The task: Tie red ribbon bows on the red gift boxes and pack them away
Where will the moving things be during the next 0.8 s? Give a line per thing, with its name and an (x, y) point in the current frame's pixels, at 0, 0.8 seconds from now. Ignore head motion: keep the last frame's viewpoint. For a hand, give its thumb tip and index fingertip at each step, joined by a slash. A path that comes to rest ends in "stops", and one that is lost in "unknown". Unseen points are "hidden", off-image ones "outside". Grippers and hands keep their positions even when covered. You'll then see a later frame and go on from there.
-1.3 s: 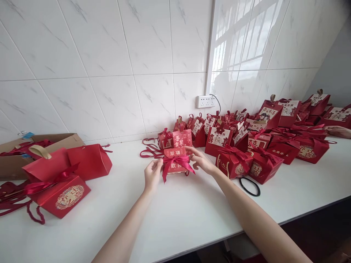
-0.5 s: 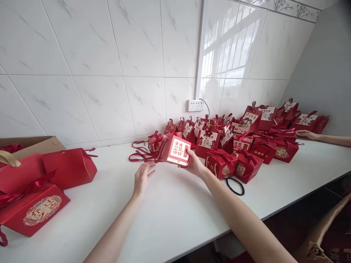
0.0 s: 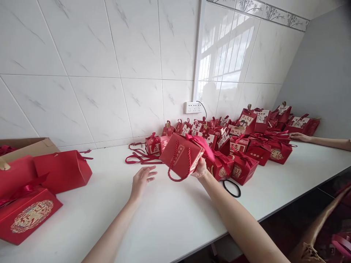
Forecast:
red gift box with gold characters, cream panel and ribbon bow: (182, 156) (202, 129)
right hand: (197, 156)/(183, 153) (212, 141)/(216, 118)

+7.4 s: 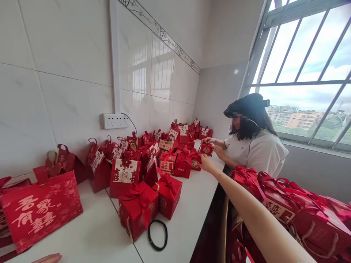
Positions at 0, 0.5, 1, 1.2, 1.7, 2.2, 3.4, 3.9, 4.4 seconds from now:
red gift box with round gold emblem and ribbon bow: (196, 161) (197, 162) (210, 148) (186, 146) (10, 254) outside outside outside outside
right hand: (199, 164)/(198, 155) (196, 166)/(202, 152) (206, 149)/(224, 140) (184, 155)/(196, 135) outside/(14, 211) outside outside outside outside

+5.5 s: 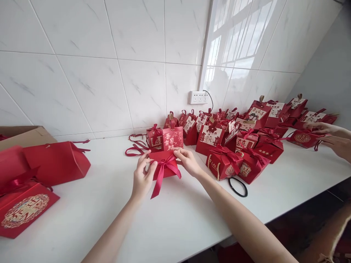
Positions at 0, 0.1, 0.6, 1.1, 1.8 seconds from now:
left hand: (156, 162)/(156, 164) (155, 161)/(154, 166) (147, 160)/(148, 161) stops

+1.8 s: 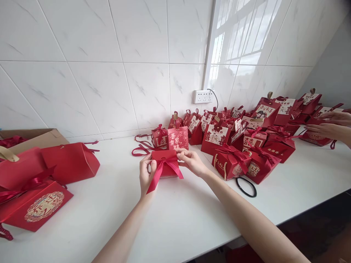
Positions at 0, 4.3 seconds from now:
left hand: (155, 159)/(155, 161) (162, 163)/(158, 160)

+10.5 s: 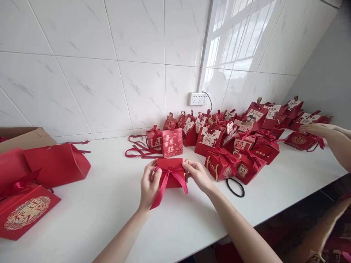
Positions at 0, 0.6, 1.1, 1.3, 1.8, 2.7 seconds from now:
red gift box with round gold emblem and ribbon bow: (170, 173) (170, 174) (170, 172) (169, 171) (171, 173) (188, 187)
left hand: (160, 168)/(161, 172) (160, 168)/(161, 172) (160, 167)/(161, 169) (161, 166)/(159, 166) (163, 166)/(160, 165) (185, 194)/(179, 165)
right hand: (182, 162)/(188, 173) (182, 163)/(187, 173) (182, 161)/(186, 171) (183, 160)/(185, 169) (180, 197)/(185, 156) (197, 197)/(202, 164)

